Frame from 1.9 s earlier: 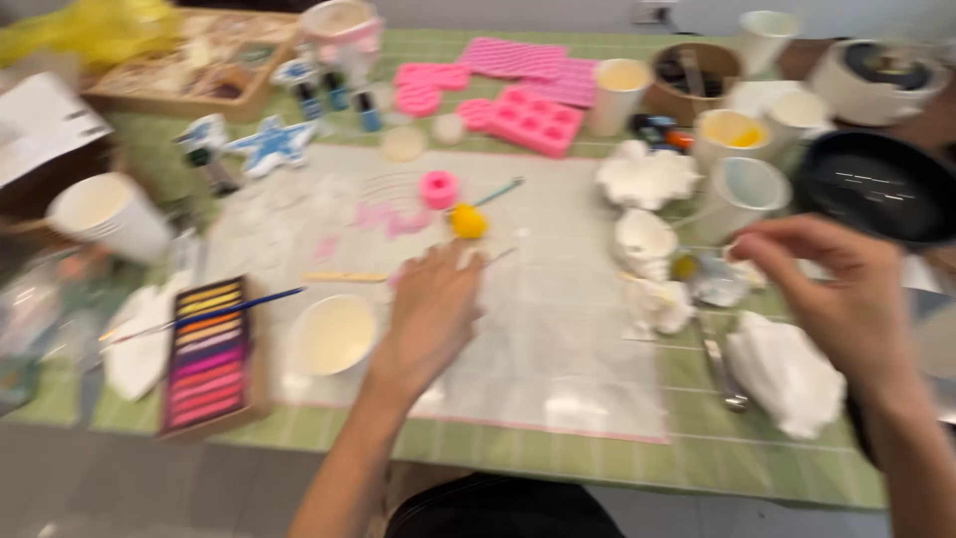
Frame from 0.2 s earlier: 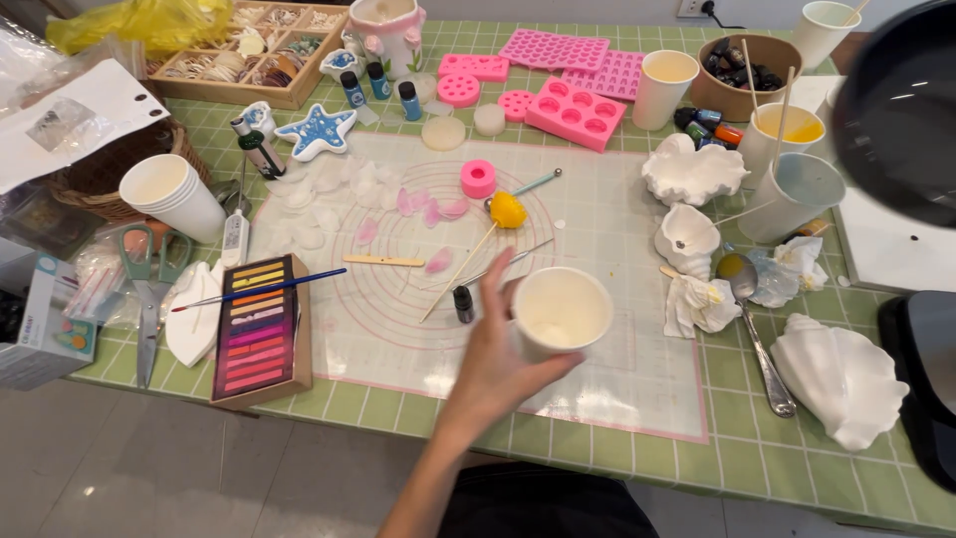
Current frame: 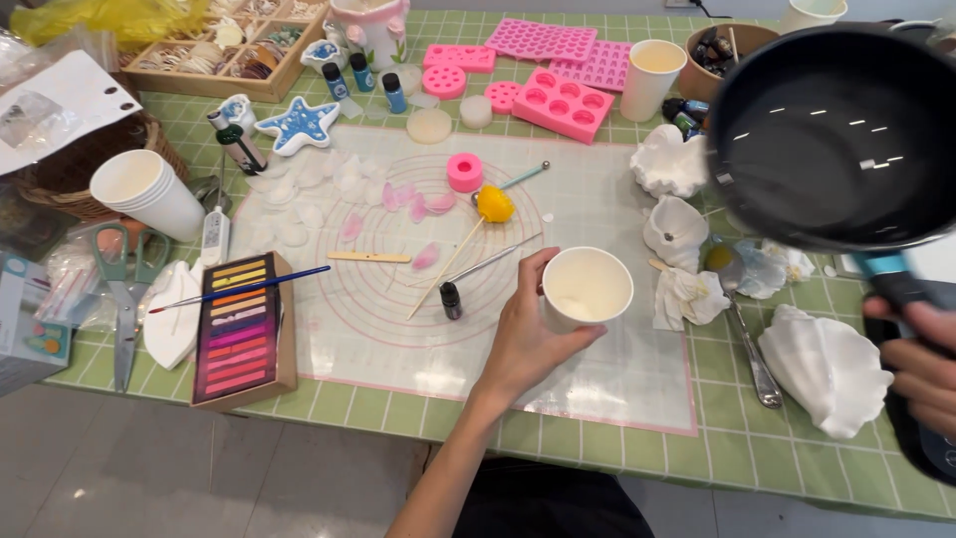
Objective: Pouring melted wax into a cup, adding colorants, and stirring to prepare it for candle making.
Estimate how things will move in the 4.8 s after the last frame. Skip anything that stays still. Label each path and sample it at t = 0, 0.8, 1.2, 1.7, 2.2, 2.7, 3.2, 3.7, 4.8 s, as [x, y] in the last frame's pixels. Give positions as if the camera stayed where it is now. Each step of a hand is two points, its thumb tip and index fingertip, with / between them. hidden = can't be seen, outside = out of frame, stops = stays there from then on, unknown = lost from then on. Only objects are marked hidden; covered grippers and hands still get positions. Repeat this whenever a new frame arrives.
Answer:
black frying pan: [841, 138] [699, 169] [699, 161] [689, 159] [673, 165] [667, 173] [663, 185] [660, 189] [649, 193]
right hand: [925, 313]/[874, 314] [772, 328]/[740, 333] [767, 326]/[737, 328] [758, 324]/[730, 323] [743, 324]/[719, 322] [746, 334]/[718, 323] [744, 339]/[724, 326] [741, 342]/[719, 327] [727, 337]/[710, 326]

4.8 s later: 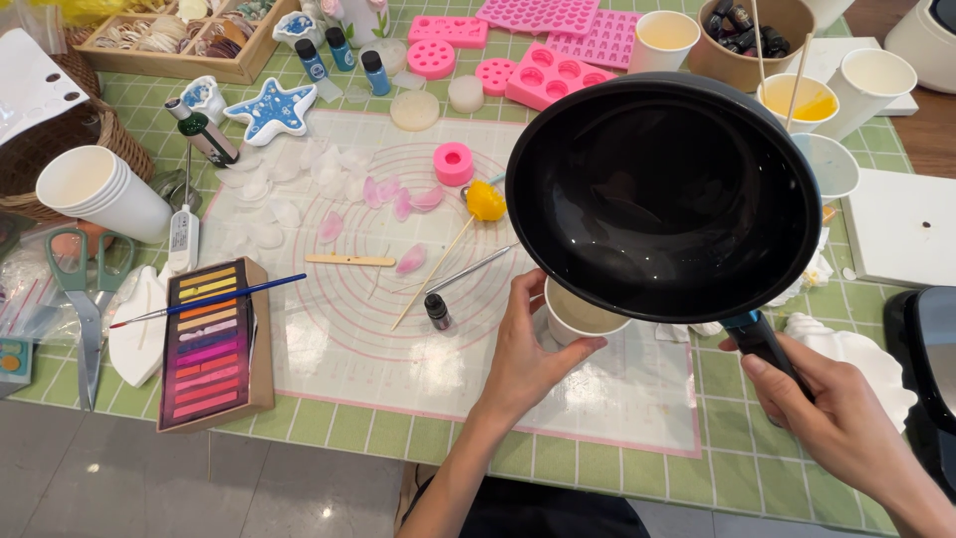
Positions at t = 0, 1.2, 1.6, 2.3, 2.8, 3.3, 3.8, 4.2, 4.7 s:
white paper cup: [584, 314] [585, 310] [583, 312] [584, 311] [582, 308] [590, 294] stops
black frying pan: [663, 197] [682, 189] [647, 213] [652, 224] [732, 185] outside outside outside [947, 228]
left hand: [605, 344]/[554, 275] [604, 342]/[553, 273] [605, 342]/[554, 273] [606, 342]/[554, 271] [607, 341]/[554, 269] [606, 370]/[530, 276] [524, 352]/[465, 292] [425, 321]/[395, 281] [466, 326]/[446, 305]
right hand: [748, 363]/[728, 347] [751, 357]/[724, 345] [739, 370]/[726, 346] [743, 375]/[746, 354] [761, 368]/[727, 363] outside [931, 241]/[908, 243] [913, 267]/[886, 271] outside/[934, 300]

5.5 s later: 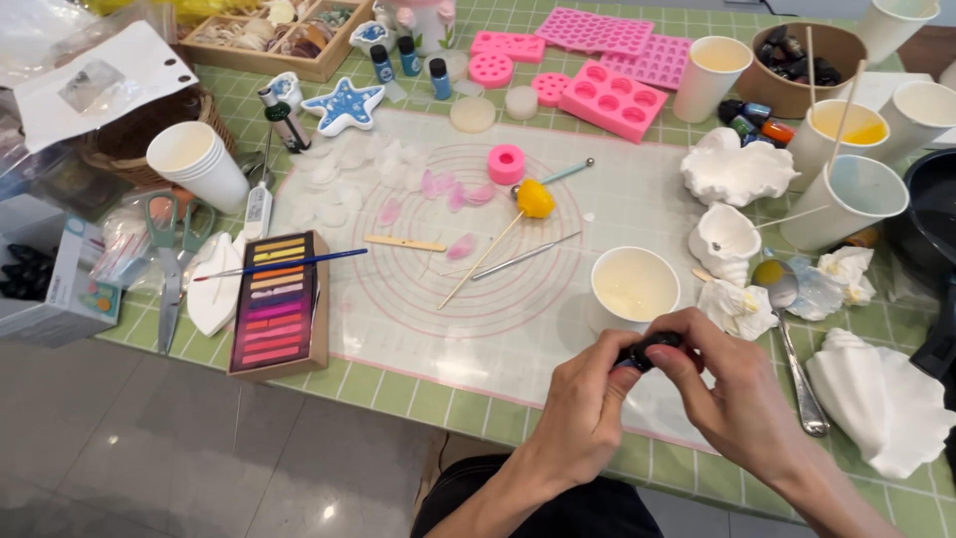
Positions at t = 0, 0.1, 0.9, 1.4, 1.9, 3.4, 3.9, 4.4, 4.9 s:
small dark dye bottle: [636, 356] [637, 355] [676, 391] [680, 399] [685, 419] [477, 329] [466, 315] stops
small black bottle cap: [663, 342] [663, 343] [687, 387] [699, 379] hidden [560, 331] [517, 336] stops
green-handled scissors: [173, 265] [173, 265] [173, 265] [173, 265] [173, 265] [173, 265] [173, 265] [173, 265] [142, 263]
left hand: [634, 364]/[641, 344] [634, 366]/[646, 347] [678, 395]/[681, 393] [695, 433]/[703, 407] [704, 435]/[691, 424] [491, 347]/[501, 343] [486, 329]/[473, 304] [243, 276]/[230, 260] [146, 311]/[137, 309]
right hand: [656, 352]/[656, 334] [659, 355]/[659, 336] [694, 344]/[704, 367] [693, 331]/[706, 352] [698, 362]/[709, 391] [573, 343]/[543, 337] [527, 350]/[506, 329] [509, 330]/[487, 314] [543, 303]/[526, 288]

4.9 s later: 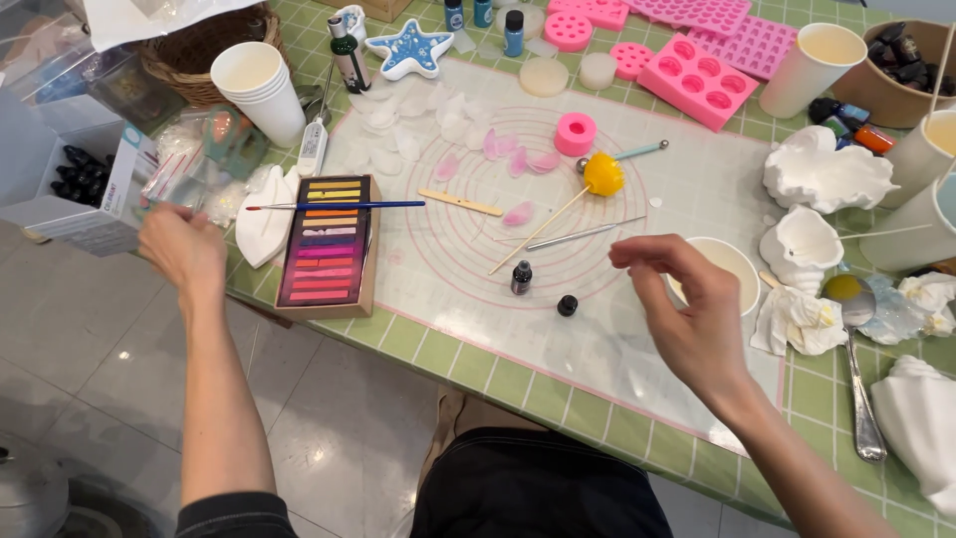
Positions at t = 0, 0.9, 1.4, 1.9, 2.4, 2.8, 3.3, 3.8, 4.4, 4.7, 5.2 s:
white paper cup: [720, 278] [720, 278] [720, 278] [720, 278] [720, 278] [720, 278] [720, 278] [720, 278] [720, 290] [712, 286] [701, 289]
small dark dye bottle: [521, 278] [521, 278] [521, 278] [550, 317] [541, 330] [515, 332] [439, 289] [578, 251] [663, 232] [668, 241] [687, 248]
green-handled scissors: [202, 172] [660, 398] [699, 386] [629, 340] [603, 341] [591, 349] [628, 395] [636, 383] [626, 374] stops
left hand: [201, 221]/[193, 218] [567, 381]/[586, 379] [538, 300]/[505, 241] [568, 329]/[559, 296] [559, 338]/[551, 310] [529, 339]/[525, 308] [465, 303]/[451, 269] [600, 272]/[586, 241] [678, 250]/[680, 215] [669, 256]/[684, 226] [676, 256]/[693, 228]
right hand: [638, 267]/[621, 250] [707, 445]/[724, 412] [692, 452]/[716, 438] [624, 419]/[679, 351] [603, 419]/[668, 349] [595, 422]/[668, 373] [648, 438]/[685, 400] [706, 413]/[710, 383] [689, 339]/[760, 246] [681, 328]/[729, 252] [670, 329]/[720, 253]

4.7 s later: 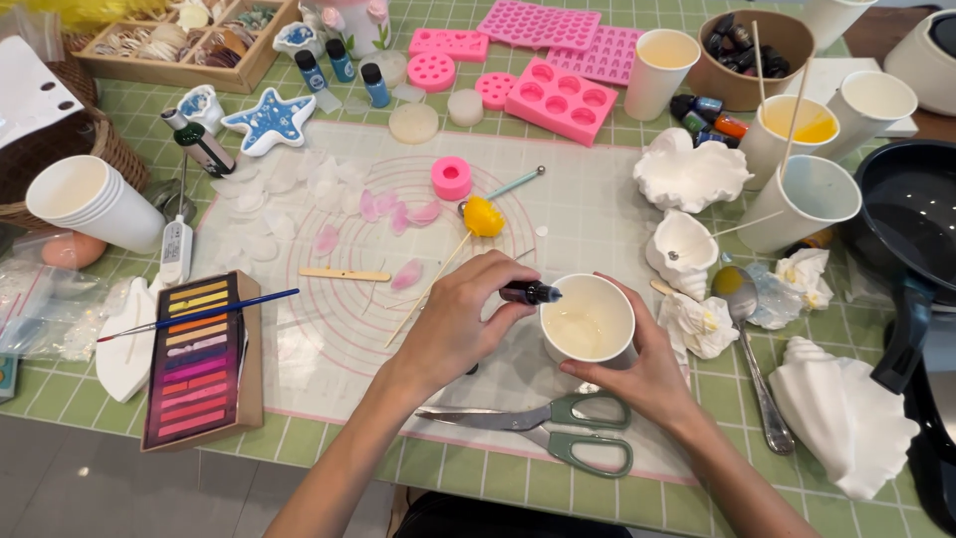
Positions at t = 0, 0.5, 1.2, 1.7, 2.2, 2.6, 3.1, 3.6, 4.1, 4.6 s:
small dark dye bottle: [526, 293] [549, 283] [558, 285] hidden hidden hidden hidden hidden [415, 264] [378, 364]
left hand: [526, 311]/[531, 280] [536, 307]/[545, 277] [524, 315]/[562, 283] [561, 322]/[576, 298] [559, 323]/[569, 302] [553, 316]/[562, 305] [543, 311]/[549, 298] [548, 314]/[548, 306] [426, 287]/[421, 255] [402, 368]/[391, 339]
right hand: [567, 371]/[596, 282] [559, 372]/[590, 285] [561, 370]/[591, 287] [566, 369]/[595, 286] [561, 370]/[593, 286] [560, 372]/[593, 286] [559, 372]/[592, 288] [557, 372]/[591, 288] [567, 379]/[640, 257] [458, 376]/[452, 347]

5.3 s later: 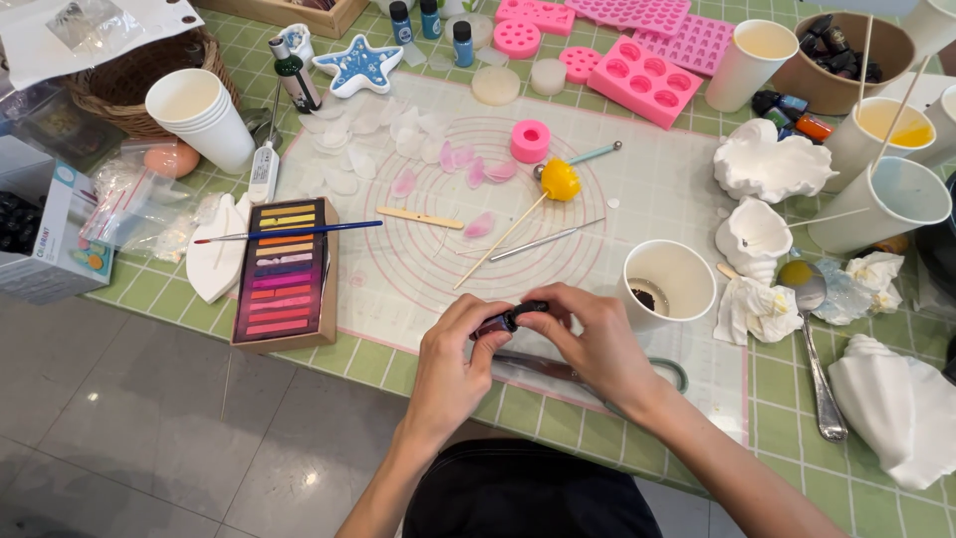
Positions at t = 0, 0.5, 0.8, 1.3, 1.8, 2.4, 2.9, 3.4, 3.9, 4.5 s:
small dark dye bottle: [494, 323] [473, 308] [465, 311] [412, 298] [294, 264] [118, 275] [198, 293] hidden hidden hidden
small black bottle cap: [530, 308] [511, 294] [502, 301] [455, 284] [333, 254] [115, 264] hidden hidden hidden hidden
left hand: [500, 332]/[507, 306] [483, 313]/[491, 290] [485, 314]/[489, 287] [441, 304]/[443, 280] [329, 270]/[325, 250] [161, 286]/[122, 277] [679, 285]/[682, 275] [853, 230]/[857, 224] [771, 231]/[773, 120] [802, 274]/[805, 248]
right hand: [523, 322]/[523, 306] [513, 321]/[522, 277] [507, 293]/[515, 291] [457, 302]/[459, 253] [420, 304]/[446, 287] [413, 348]/[427, 335] [619, 371]/[619, 368] [756, 401]/[748, 396] [752, 392]/[792, 323] [813, 421]/[839, 356]

